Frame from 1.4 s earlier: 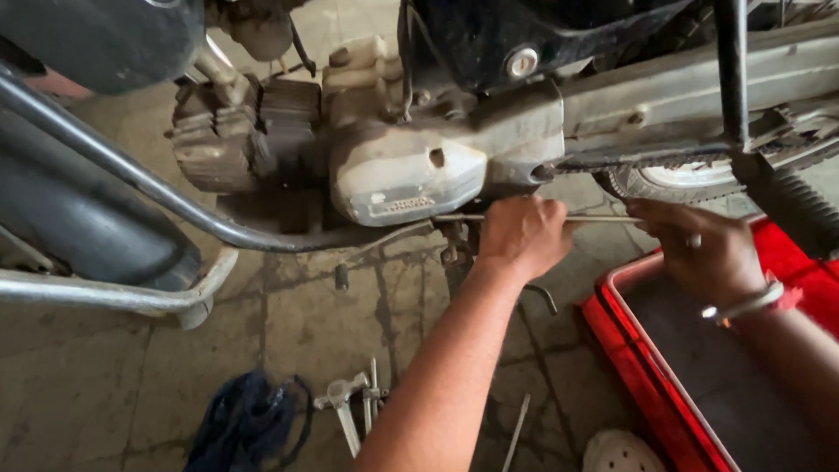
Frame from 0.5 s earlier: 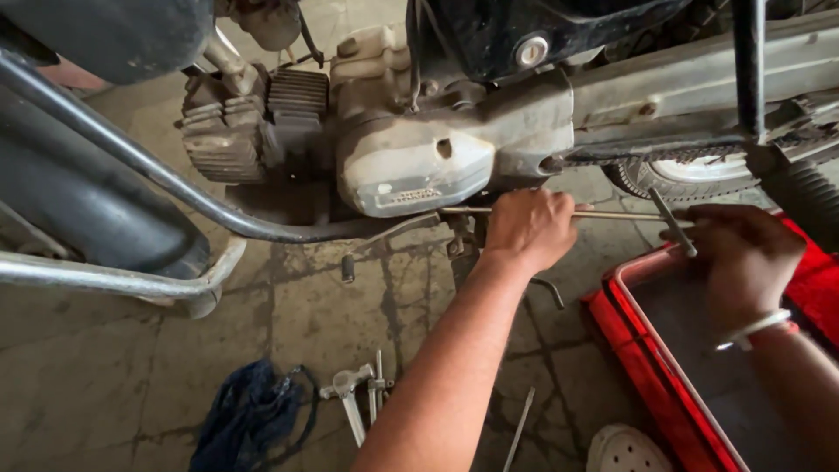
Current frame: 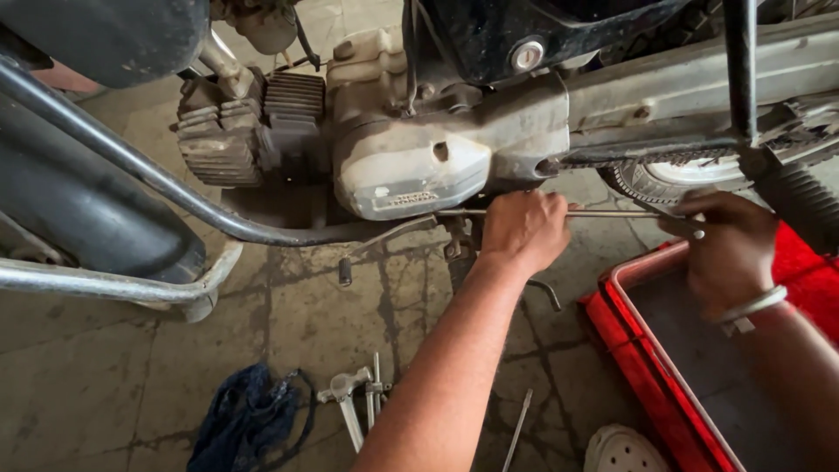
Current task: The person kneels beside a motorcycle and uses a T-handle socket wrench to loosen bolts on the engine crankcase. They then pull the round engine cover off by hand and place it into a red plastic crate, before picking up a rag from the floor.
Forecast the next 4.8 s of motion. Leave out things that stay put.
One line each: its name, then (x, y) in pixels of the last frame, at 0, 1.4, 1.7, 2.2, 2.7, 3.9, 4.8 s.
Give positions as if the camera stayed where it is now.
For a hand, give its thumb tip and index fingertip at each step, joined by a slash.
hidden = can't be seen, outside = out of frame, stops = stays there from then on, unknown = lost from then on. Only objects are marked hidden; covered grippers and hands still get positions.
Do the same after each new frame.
left hand: (555, 220)/(542, 229) (579, 235)/(559, 241) (576, 232)/(556, 240) (563, 221)/(548, 237) (561, 227)/(549, 237) (564, 225)/(552, 237) (562, 220)/(553, 232)
right hand: (675, 212)/(679, 211) (667, 248)/(659, 221) (693, 220)/(667, 217) (685, 245)/(688, 235) (669, 243)/(673, 238) (671, 242)/(660, 222) (670, 233)/(664, 219)

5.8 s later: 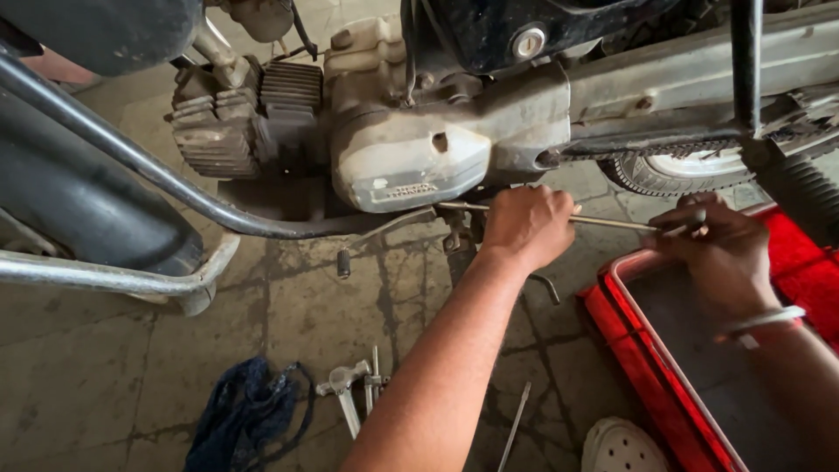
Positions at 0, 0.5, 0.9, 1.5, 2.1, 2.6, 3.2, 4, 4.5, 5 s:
right hand: (654, 244)/(657, 225) (673, 219)/(664, 231) (699, 222)/(678, 233) (702, 215)/(680, 232) (695, 220)/(675, 234) (711, 226)/(662, 256) (700, 209)/(664, 242) (673, 226)/(654, 222) (701, 203)/(664, 251) (698, 229)/(690, 220)

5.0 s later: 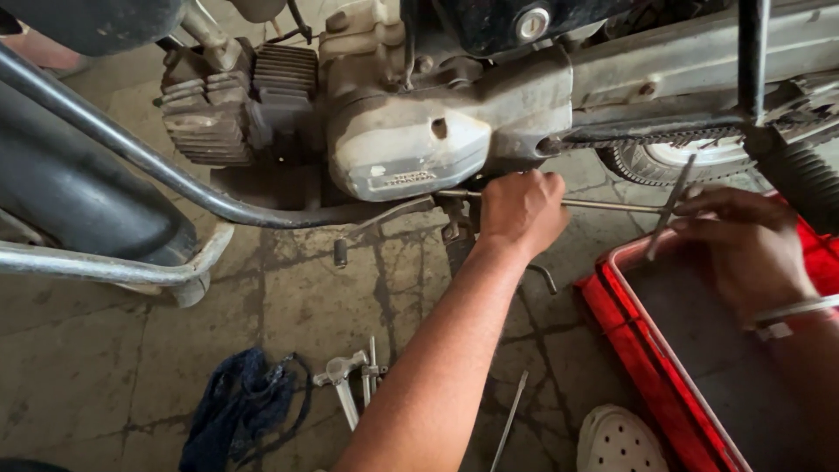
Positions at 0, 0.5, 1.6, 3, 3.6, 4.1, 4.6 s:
T-handle socket wrench: (577, 203) (580, 202) (696, 277) (482, 373) stops
gear shift lever: (385, 214) (385, 214) (400, 204) (396, 205) stops
left hand: (548, 198)/(542, 201) (548, 200)/(539, 207) (413, 189)/(423, 187) (417, 188)/(432, 193) (418, 184)/(432, 189) (419, 186)/(428, 200) (415, 188)/(425, 206)
right hand: (698, 220)/(691, 210) (670, 193)/(631, 231) (722, 267)/(728, 300) (452, 190)/(463, 182) (459, 180)/(462, 177) (486, 177)/(486, 178) (497, 179)/(496, 179)

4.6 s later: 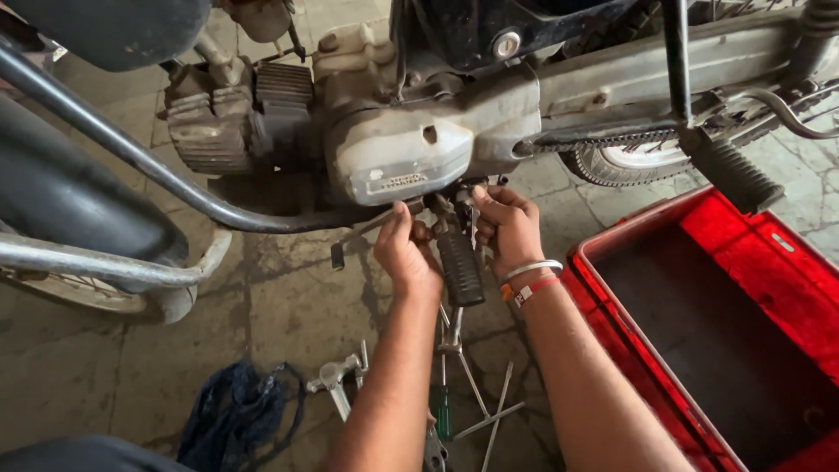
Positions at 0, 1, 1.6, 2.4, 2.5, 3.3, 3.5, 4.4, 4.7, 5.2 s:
gear shift lever: (376, 220) (373, 228) (378, 221) (313, 230) (304, 228) (272, 242) (285, 243) (314, 245) (310, 246) (327, 240)
small bolt: hidden (440, 192) (442, 191) (405, 218) (387, 223) (377, 235) (384, 237) hidden hidden hidden
left hand: (399, 203)/(409, 219) (375, 204)/(402, 215) (354, 218)/(364, 212) (291, 217)/(295, 225) (282, 210)/(280, 219) (239, 200)/(265, 213) (245, 216)/(277, 217) (281, 214)/(307, 217) (282, 210)/(304, 217) (296, 202)/(317, 208)
right hand: (477, 192)/(476, 192) (455, 177)/(455, 172) (461, 177)/(459, 176) (423, 225)/(424, 209) (401, 240)/(405, 217) (390, 249)/(395, 225) (393, 240)/(397, 243) (415, 238)/(420, 268) (424, 233)/(431, 269) (418, 242)/(429, 261)

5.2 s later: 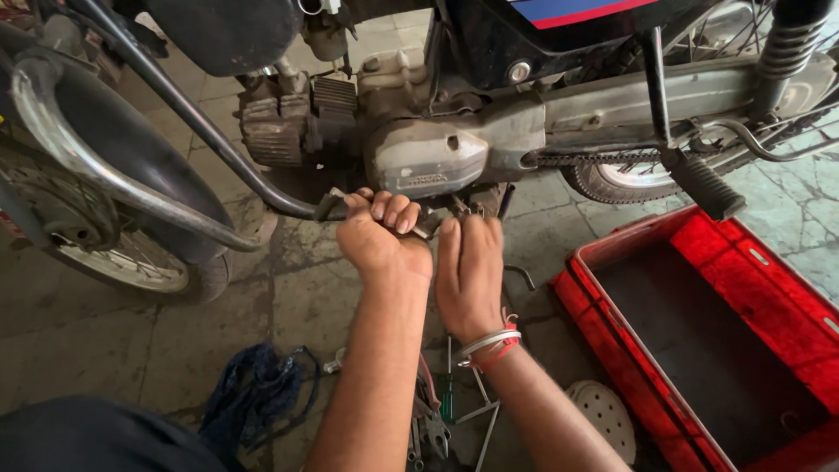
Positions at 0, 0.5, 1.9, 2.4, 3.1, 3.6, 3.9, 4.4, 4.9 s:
gear shift lever: (380, 214) (493, 177) (728, 396) stops
silver engine side cover: (456, 148) (456, 148) (456, 148) (479, 177) (494, 265) (496, 291) (490, 296) (484, 292) (480, 291)
left hand: (347, 192)/(365, 197) (498, 172)/(509, 180) (421, 202)/(404, 221) (392, 179)/(396, 181) (384, 243)/(380, 249) (396, 268)/(387, 270) (400, 281)/(402, 272) (388, 285)/(388, 277) (381, 283)/(374, 263)
right hand: (448, 221)/(453, 239) (505, 232)/(518, 217) (638, 238)/(631, 252) (546, 141)/(559, 141) (581, 231)/(589, 241) (591, 272)/(601, 266) (585, 274)/(605, 259) (575, 280)/(597, 261) (575, 295)/(602, 267)

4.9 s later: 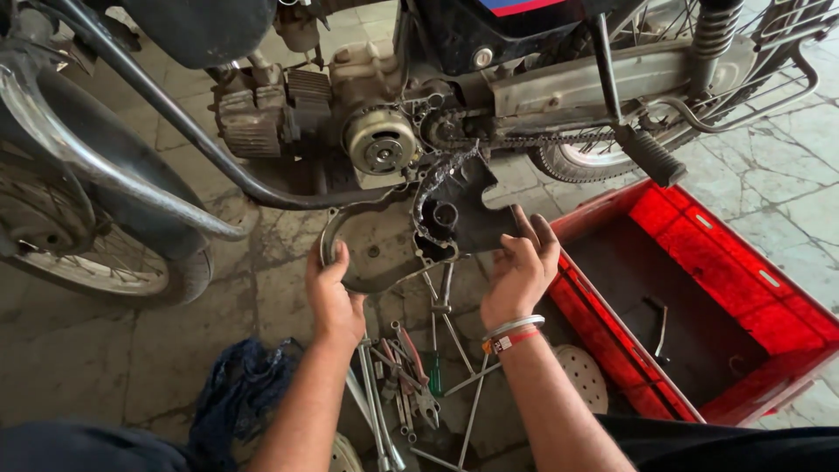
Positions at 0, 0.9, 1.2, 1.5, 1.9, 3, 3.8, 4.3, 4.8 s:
silver engine side cover: (423, 229) (426, 235) (438, 231) (459, 227) (467, 225) (479, 225) (470, 230) (463, 259) (545, 220)
left hand: (340, 243)/(333, 229) (339, 237)/(330, 227) (349, 229)/(341, 221) (363, 222)/(359, 216) (375, 218)/(368, 214) (385, 222)/(379, 221) (377, 227)/(377, 220) (397, 238)/(390, 232) (447, 242)/(449, 249)
right hand: (514, 239)/(538, 215) (526, 262)/(524, 261) (469, 321)/(472, 302) (457, 295)/(453, 291) (452, 282)/(449, 263) (364, 327)/(361, 315) (430, 411)/(426, 405) (445, 243)/(468, 236) (519, 304)/(497, 318)

